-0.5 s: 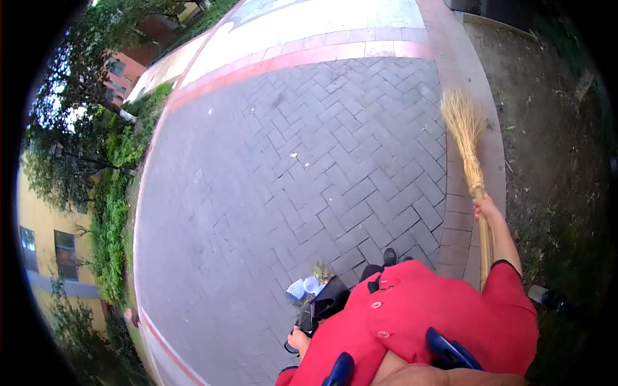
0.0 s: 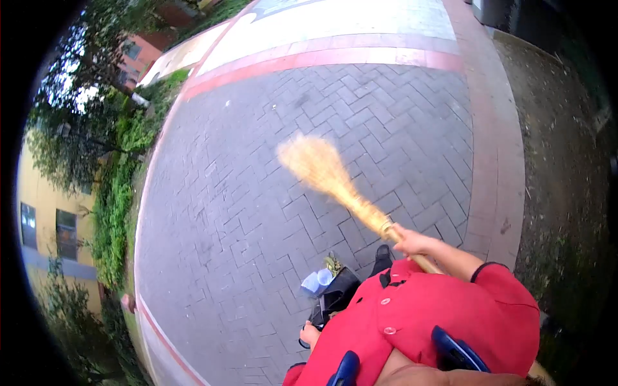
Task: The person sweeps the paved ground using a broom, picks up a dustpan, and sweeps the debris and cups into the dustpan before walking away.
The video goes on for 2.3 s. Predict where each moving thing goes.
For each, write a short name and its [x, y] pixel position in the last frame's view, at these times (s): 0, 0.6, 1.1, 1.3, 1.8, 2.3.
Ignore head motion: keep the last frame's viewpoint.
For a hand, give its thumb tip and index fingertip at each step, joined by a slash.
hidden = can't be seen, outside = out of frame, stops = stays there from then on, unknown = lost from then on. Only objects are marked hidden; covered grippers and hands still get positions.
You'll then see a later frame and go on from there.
straw broom with wooden handle: [359, 206] [398, 162] [554, 154] [549, 126] [473, 62] [541, 78]
black dustpan with cups and debris: [335, 290] [335, 251] [393, 149] [413, 112] [437, 82] [424, 69]
left hand: [311, 322]/[308, 327] [305, 275]/[300, 281] [356, 148]/[349, 154] [379, 106]/[374, 112] [408, 69]/[403, 72] [402, 56]/[394, 59]
right hand: [395, 249]/[392, 227] [416, 198]/[416, 187] [547, 166]/[549, 165] [543, 144]/[547, 145] [480, 77]/[481, 75] [537, 84]/[539, 86]

